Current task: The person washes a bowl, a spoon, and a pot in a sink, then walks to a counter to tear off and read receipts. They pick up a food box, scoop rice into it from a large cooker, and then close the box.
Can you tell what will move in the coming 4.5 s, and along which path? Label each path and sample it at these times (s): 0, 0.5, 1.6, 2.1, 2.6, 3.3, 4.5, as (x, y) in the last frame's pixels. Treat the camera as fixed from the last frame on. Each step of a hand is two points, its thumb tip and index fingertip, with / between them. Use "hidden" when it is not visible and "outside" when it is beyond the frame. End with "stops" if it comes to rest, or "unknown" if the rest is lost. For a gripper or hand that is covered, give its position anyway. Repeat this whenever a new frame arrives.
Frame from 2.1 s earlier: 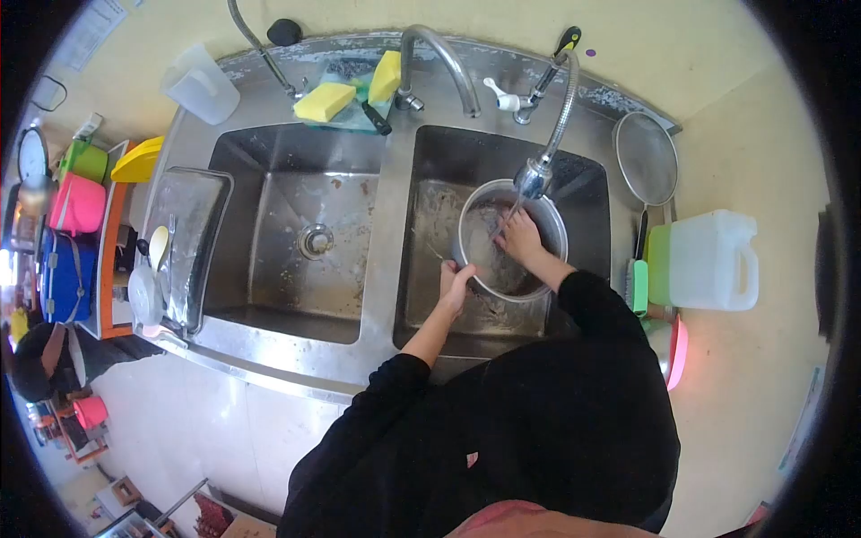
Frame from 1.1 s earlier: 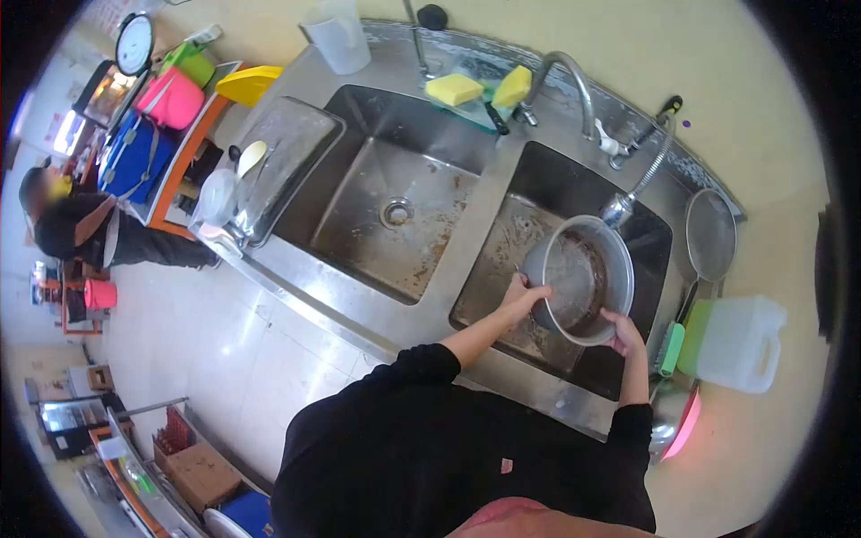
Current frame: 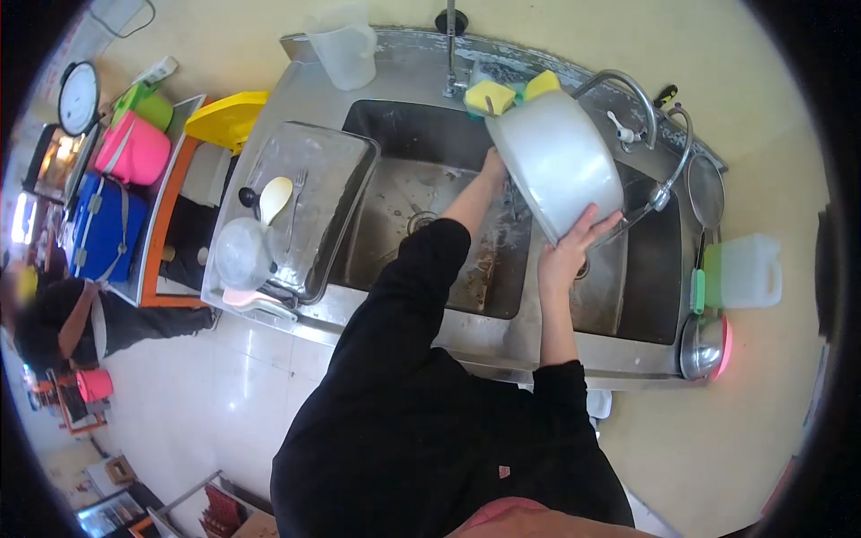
large metal pot: (557, 164) (548, 141) (628, 238) (618, 241) (617, 235) (659, 292) (572, 176)
long thin metal spoon: hidden hidden (579, 270) (570, 256) (573, 257) (591, 272) (526, 290)
left hand: (513, 145)/(519, 149) (478, 127)/(475, 133) (596, 248)/(589, 248) (578, 257)/(567, 253) (585, 251)/(572, 244) (595, 250)/(601, 254) (513, 226)/(505, 213)
right hand: (560, 237)/(600, 202) (565, 211)/(618, 194) (640, 271)/(639, 266) (571, 255)/(569, 250) (612, 279)/(610, 267) (676, 330)/(672, 319) (607, 239)/(637, 200)

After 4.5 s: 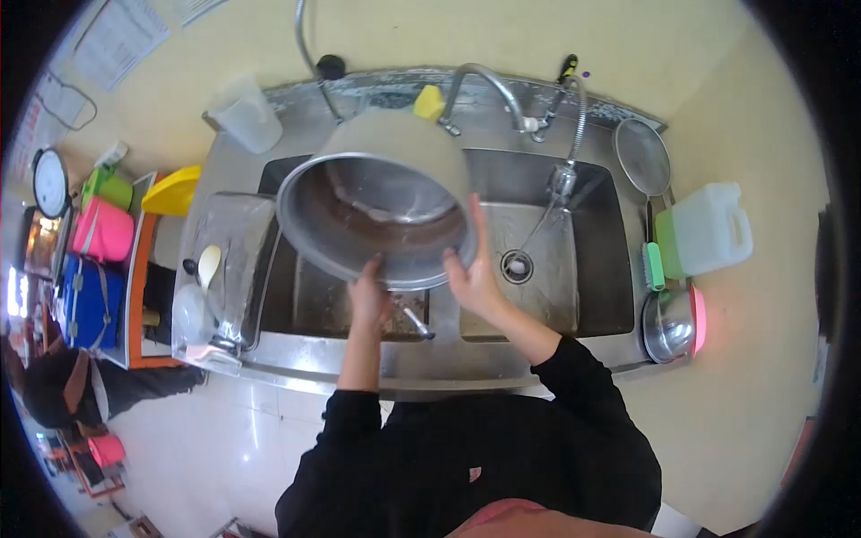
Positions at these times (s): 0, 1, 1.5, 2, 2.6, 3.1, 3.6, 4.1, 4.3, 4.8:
large metal pot: (378, 202) (336, 249) (331, 301) (347, 378) (417, 365) (426, 346) outside hidden hidden hidden
long thin metal spoon: (408, 313) (373, 355) (355, 377) (314, 461) (424, 383) hidden hidden hidden hidden hidden
left hand: (378, 256)/(375, 244) (346, 311)/(349, 310) (336, 345)/(334, 334) (299, 415)/(297, 404) (428, 362)/(435, 347) (466, 379)/(463, 371) (252, 484)/(242, 460) (208, 524)/(209, 516) outside (248, 537)/(255, 537)
right hand: (454, 249)/(478, 198) (511, 99)/(515, 97) (583, 191)/(584, 191) (427, 372)/(423, 365) (476, 372)/(474, 369) (495, 356)/(532, 321) (230, 527)/(218, 519) (299, 435)/(304, 428) (261, 433)/(263, 429) (127, 490)/(135, 493)

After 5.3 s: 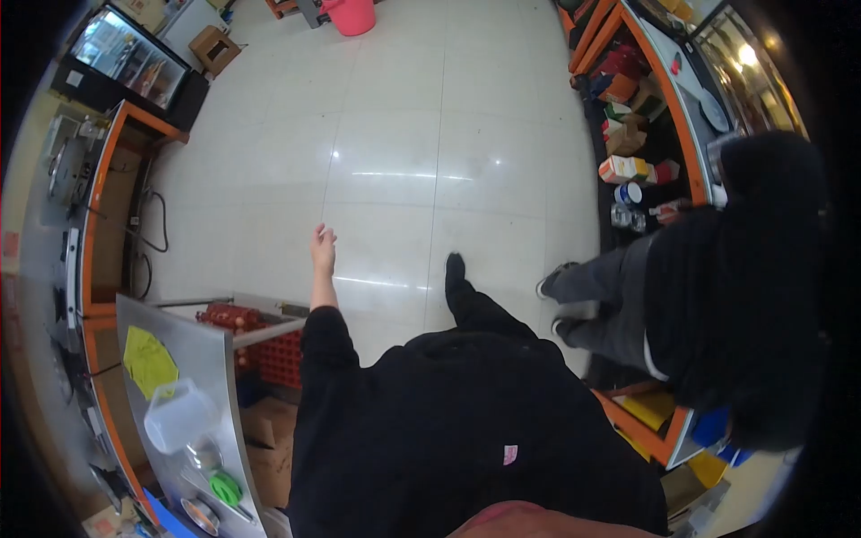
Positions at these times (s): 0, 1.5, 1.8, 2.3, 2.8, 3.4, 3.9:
left hand: (332, 232)/(325, 225) (428, 22)/(424, 26) outside outside outside outside outside
right hand: (551, 392)/(554, 391) (528, 7)/(529, 10) outside outside outside outside outside

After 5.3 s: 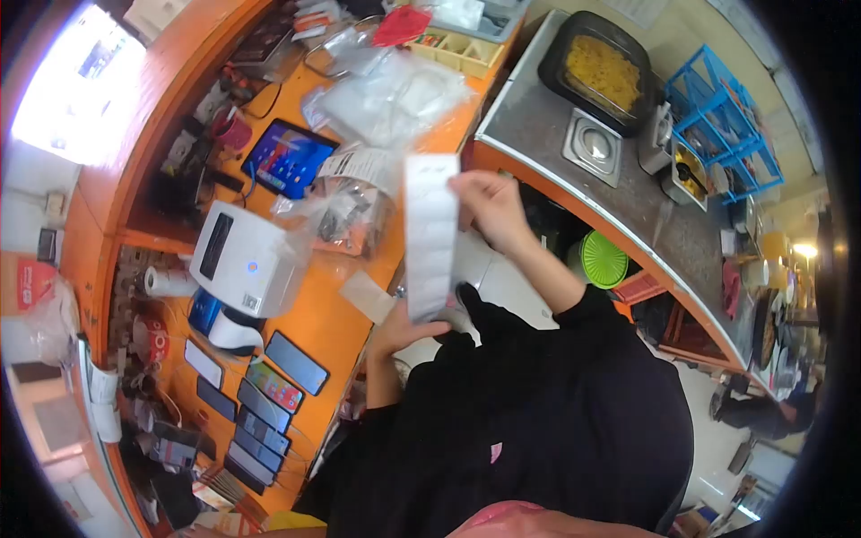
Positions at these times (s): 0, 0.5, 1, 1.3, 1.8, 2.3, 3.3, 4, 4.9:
long strip of order labels: (430, 239) (638, 241) (688, 252) (674, 274) (678, 268) (688, 248) (689, 246) (702, 237) (704, 227)
short curled label strip: hidden hidden hidden hidden hidden hidden (703, 239) (710, 216) (710, 218)
left hand: (439, 324)/(443, 299) (587, 317)/(589, 307) (655, 313)/(656, 306) (659, 312)/(660, 307) (676, 294)/(671, 297) (693, 283)/(688, 271) (702, 230)/(707, 209) (708, 217)/(710, 200) (634, 162)/(605, 119)
right hand: (453, 187)/(445, 191) (696, 191)/(689, 188) (731, 207)/(724, 207) (719, 264)/(715, 267) (671, 322)/(667, 319) (678, 297)/(672, 298) (716, 230)/(715, 229) (722, 207)/(725, 210) (670, 218)/(664, 209)

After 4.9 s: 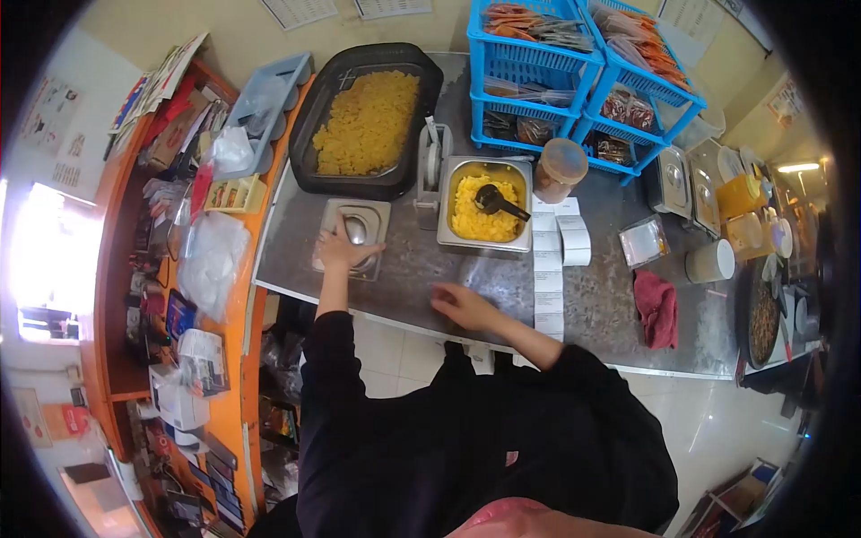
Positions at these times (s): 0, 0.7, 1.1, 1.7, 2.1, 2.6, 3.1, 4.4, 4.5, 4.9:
square steel pan lid: (352, 237) (395, 218) (495, 199) (489, 186) stops
printed receipt with QR code: hidden hidden hidden (185, 439) (185, 439) (175, 448) (198, 443) (226, 403) (253, 380) (336, 328)
left hand: (382, 243)/(333, 212) (351, 237)/(370, 228) (436, 246)/(458, 240) (285, 341)/(283, 328) (194, 455)/(185, 451) (187, 467)/(179, 462) (193, 454)/(190, 462) (201, 365)/(223, 361) (220, 334)/(241, 325) (338, 310)/(330, 261)
right hand: (436, 303)/(436, 287) (419, 256)/(423, 249) (451, 201)/(454, 201) (316, 302)/(326, 289) (248, 443)/(242, 436) (195, 460)/(186, 462) (208, 462)/(197, 455) (253, 431)/(241, 383) (289, 429)/(284, 380) (368, 391)/(368, 374)

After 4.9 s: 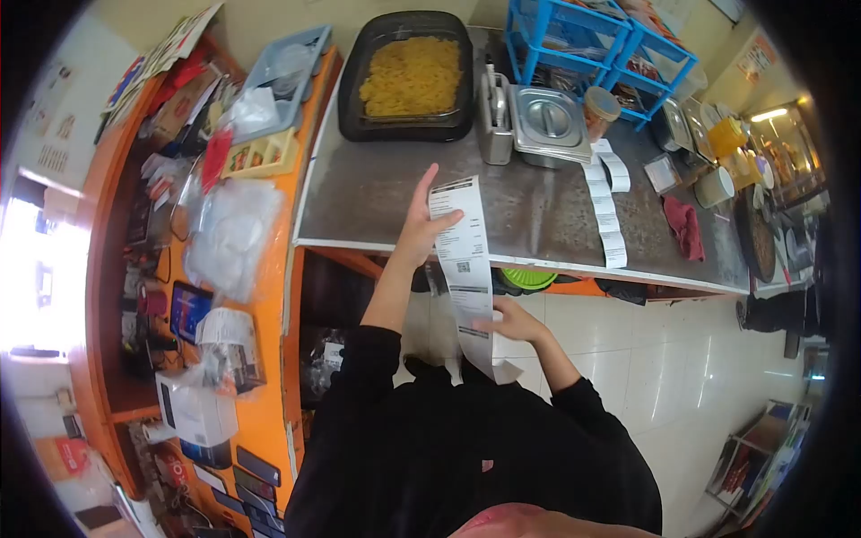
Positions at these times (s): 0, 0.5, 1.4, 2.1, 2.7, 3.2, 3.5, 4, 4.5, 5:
printed receipt with QR code: (460, 235) (488, 203) (494, 192) (508, 190) stops
short receipt slip: hidden hidden hidden (518, 235) (524, 235) (538, 210) (528, 192) (529, 181) stops
second printed receipt with QR code: hidden hidden hidden (522, 293) (489, 312) (513, 233) (508, 219) (504, 211) (507, 212) (494, 209)
short receipt slip: hidden hidden hidden hidden hidden hidden hidden hidden (501, 295) (538, 262)
left hand: (461, 214)/(440, 170) (492, 235)/(481, 224) (488, 244)/(484, 237) (521, 252)/(513, 227) (539, 258)/(520, 233) (496, 227)/(497, 202) (510, 245)/(513, 215) (520, 253)/(514, 223) (525, 259)/(515, 227) (502, 248)/(493, 228)
right hand: (477, 324)/(471, 306) (479, 280)/(473, 278) (504, 302)/(499, 297) (531, 298)/(536, 290) (489, 319)/(489, 322) (525, 220)/(527, 224) (521, 199)/(523, 205) (534, 279)/(540, 281) (509, 293)/(504, 294) (550, 269)/(545, 258)

